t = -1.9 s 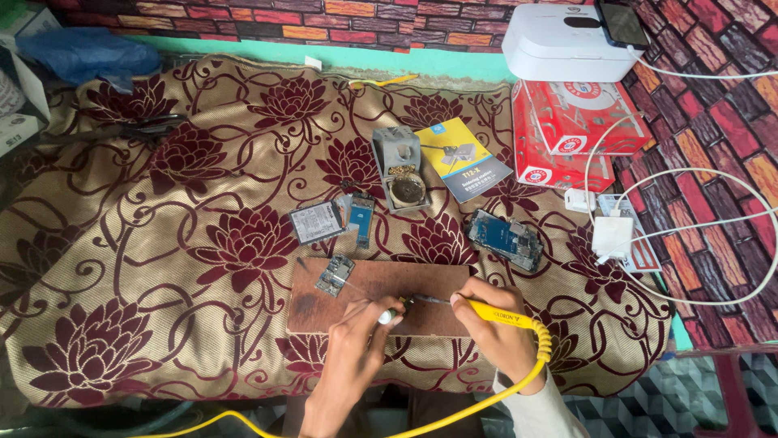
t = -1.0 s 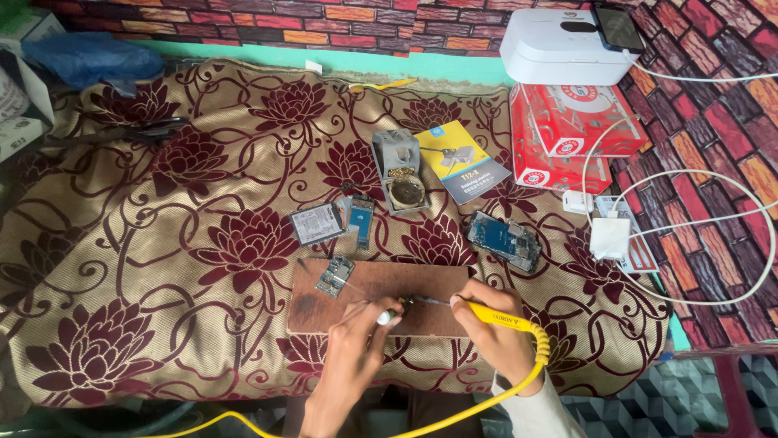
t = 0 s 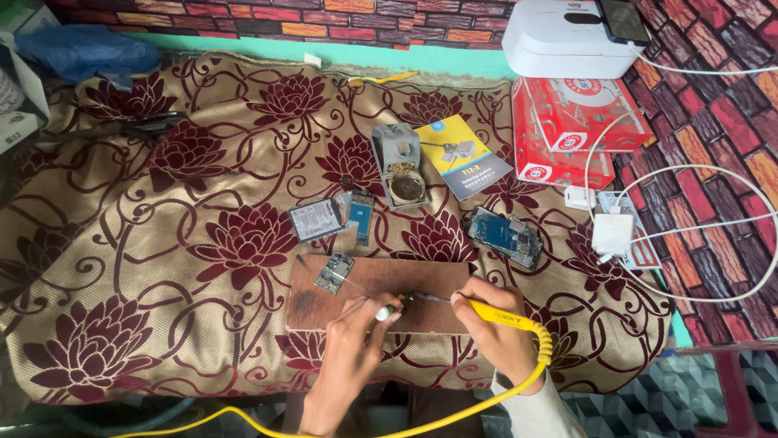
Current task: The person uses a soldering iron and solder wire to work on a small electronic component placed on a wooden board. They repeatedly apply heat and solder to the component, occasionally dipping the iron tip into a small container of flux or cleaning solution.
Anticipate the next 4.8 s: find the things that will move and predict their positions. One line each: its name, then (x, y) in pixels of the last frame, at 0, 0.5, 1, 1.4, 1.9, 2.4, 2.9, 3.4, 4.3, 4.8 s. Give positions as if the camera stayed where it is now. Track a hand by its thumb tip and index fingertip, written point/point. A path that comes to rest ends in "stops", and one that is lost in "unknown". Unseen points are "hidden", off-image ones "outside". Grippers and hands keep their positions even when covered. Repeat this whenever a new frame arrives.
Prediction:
yellow soldering iron: (489, 311) (489, 312) (489, 312) (489, 313) (488, 313) (490, 313) (490, 313) (490, 313) (490, 316) (499, 326)
right hand: (455, 299)/(462, 308) (454, 300)/(462, 309) (455, 300)/(462, 309) (454, 301)/(462, 309) (455, 300)/(462, 309) (456, 300)/(464, 309) (456, 300)/(462, 309) (454, 302)/(462, 312) (456, 303)/(462, 312) (468, 308)/(470, 316)

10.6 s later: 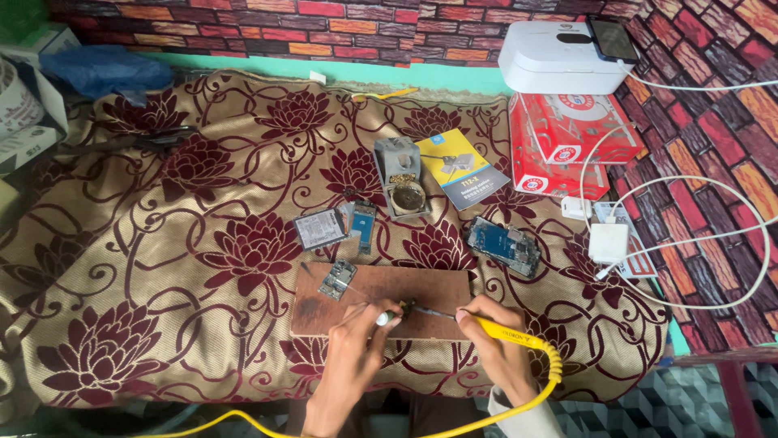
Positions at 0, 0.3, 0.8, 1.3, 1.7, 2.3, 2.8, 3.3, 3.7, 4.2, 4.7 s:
yellow soldering iron: (495, 330) (490, 329) (471, 340) (461, 369) (457, 367) (452, 367) (451, 371) (450, 369) (450, 367) (452, 366) (458, 363)
right hand: (465, 316)/(464, 324) (459, 315)/(463, 325) (443, 325)/(445, 330) (442, 353)/(448, 349) (441, 349)/(446, 347) (433, 355)/(442, 360) (434, 357)/(441, 356) (432, 357)/(441, 360) (431, 355)/(440, 360) (434, 352)/(443, 357) (437, 347)/(452, 350)

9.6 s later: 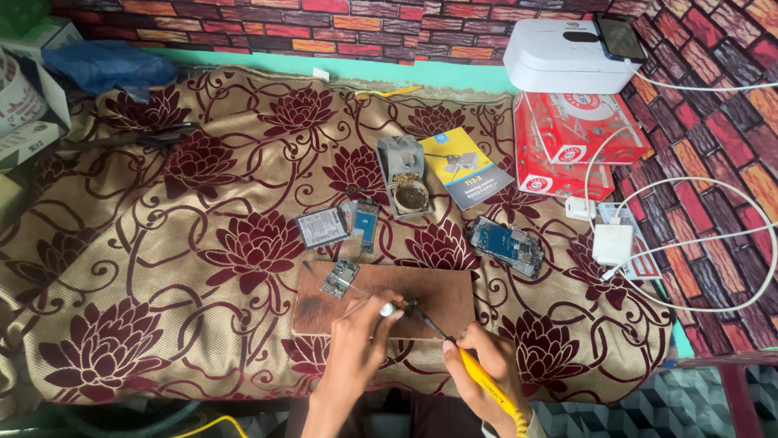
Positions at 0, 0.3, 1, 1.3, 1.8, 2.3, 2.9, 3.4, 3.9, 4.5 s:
yellow soldering iron: (468, 361) (468, 362) (467, 368) (466, 369) (461, 372) (445, 389) (450, 385) (452, 383) (454, 380) (460, 382)
right hand: (445, 351)/(454, 356) (444, 352)/(454, 357) (449, 352)/(465, 361) (446, 354)/(460, 360) (439, 358)/(451, 368) (429, 373)/(441, 385) (435, 366)/(450, 380) (437, 366)/(451, 373) stops

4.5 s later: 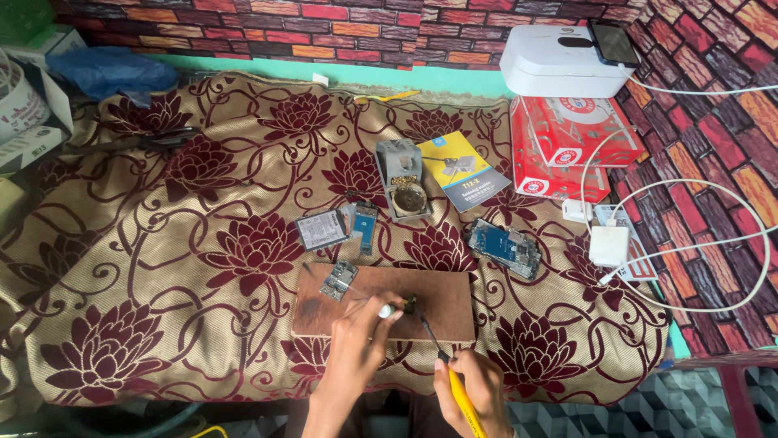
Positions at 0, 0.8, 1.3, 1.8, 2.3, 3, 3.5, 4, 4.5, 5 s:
yellow soldering iron: (456, 383) (458, 382) (464, 378) (472, 381) (475, 381) (476, 378) (476, 378) (476, 376) (468, 379) (468, 379)
white-capped solder wire tube: (387, 311) (384, 312) (401, 308) (401, 309) (402, 308) (393, 303) (396, 301) (371, 298) (382, 312) (381, 315)
left hand: (394, 317)/(395, 302) (381, 321)/(378, 294) (409, 320)/(395, 300) (412, 320)/(397, 303) (390, 321)/(394, 307) (395, 312)/(384, 303) (390, 310)/(394, 297) (389, 295)/(388, 287) (396, 312)/(394, 301) (393, 315)/(389, 307)
right hand: (438, 367)/(453, 372) (439, 366)/(448, 371) (442, 365)/(446, 361) (453, 369)/(454, 361) (454, 365)/(454, 361) (457, 360)/(457, 357) (454, 361)/(456, 358) (453, 354)/(458, 356) (446, 363)/(448, 357) (446, 364)/(449, 360)

